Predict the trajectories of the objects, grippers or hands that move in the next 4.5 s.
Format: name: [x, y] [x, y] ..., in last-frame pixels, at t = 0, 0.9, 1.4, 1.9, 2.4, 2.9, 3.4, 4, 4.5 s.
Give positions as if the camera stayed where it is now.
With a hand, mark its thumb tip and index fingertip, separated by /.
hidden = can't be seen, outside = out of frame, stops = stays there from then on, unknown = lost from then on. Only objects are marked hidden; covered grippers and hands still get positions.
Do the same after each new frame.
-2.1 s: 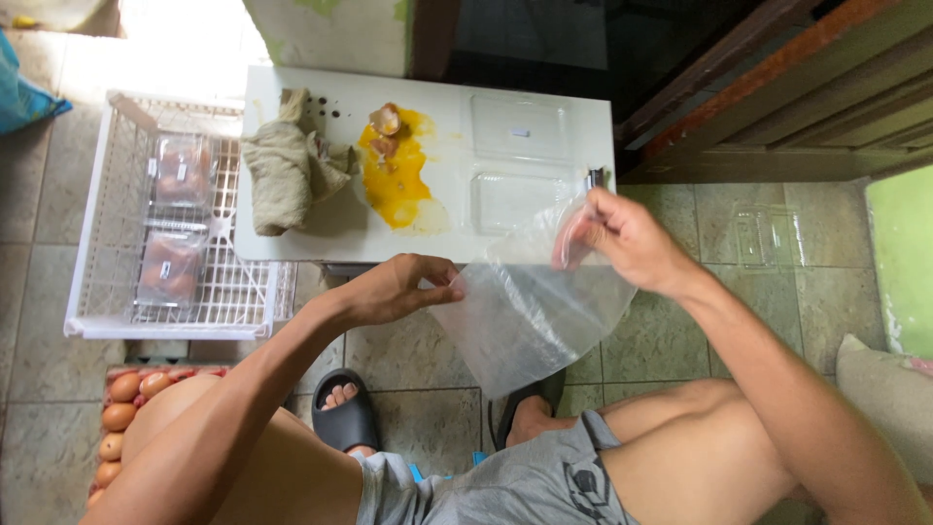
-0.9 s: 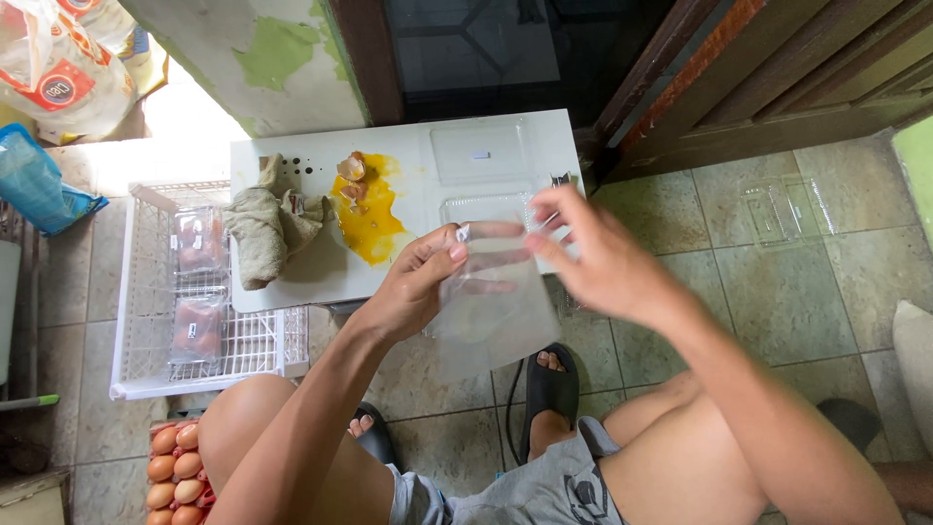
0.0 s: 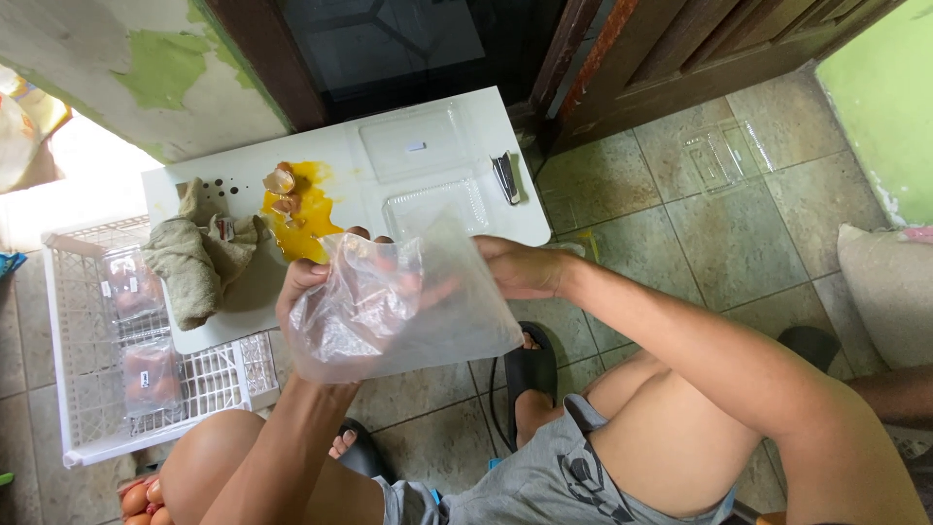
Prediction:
clear plastic bag: [405, 303] [487, 291] [424, 286] [445, 271] [448, 287] [440, 280] [455, 272] [453, 287] [448, 289]
left hand: [323, 274]/[348, 255] [367, 288]/[353, 283] [419, 282]/[432, 290] [423, 279]/[422, 271] [412, 271]/[425, 276] [406, 258]/[412, 265] [418, 265]/[429, 258] [431, 280]/[425, 280] [423, 291]/[430, 295]
right hand: [449, 283]/[409, 270] [513, 240]/[503, 255] [455, 278]/[459, 293] [480, 231]/[482, 245] [459, 261]/[461, 275] [441, 274]/[450, 270] [467, 248]/[465, 263] [458, 274]/[458, 280] [481, 289]/[471, 269]

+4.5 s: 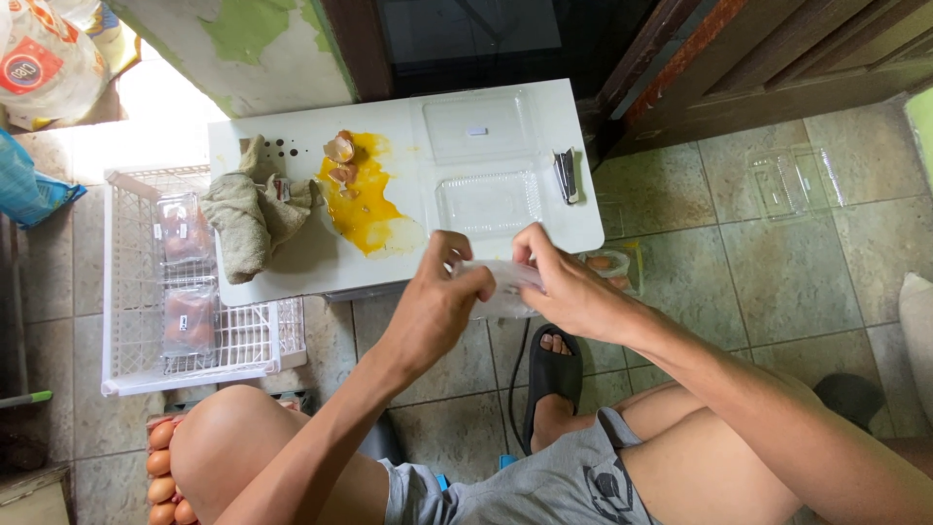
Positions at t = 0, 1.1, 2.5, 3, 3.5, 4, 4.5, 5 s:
clear plastic bag: [497, 284] [500, 258] [493, 201] [492, 204] [494, 207] [484, 202] [462, 200] [460, 201]
left hand: [471, 282]/[479, 287] [476, 263]/[477, 248] [470, 235]/[476, 227] [474, 236]/[480, 220] [476, 245]/[478, 233] [469, 240]/[477, 222] [434, 231]/[440, 215] [417, 247]/[424, 229]
right hand: [529, 289]/[524, 267] [520, 284]/[515, 259] [514, 199]/[505, 205] [508, 240]/[503, 231] [514, 255]/[512, 232] [502, 247]/[494, 229] [485, 230]/[471, 205] [475, 215]/[463, 200]

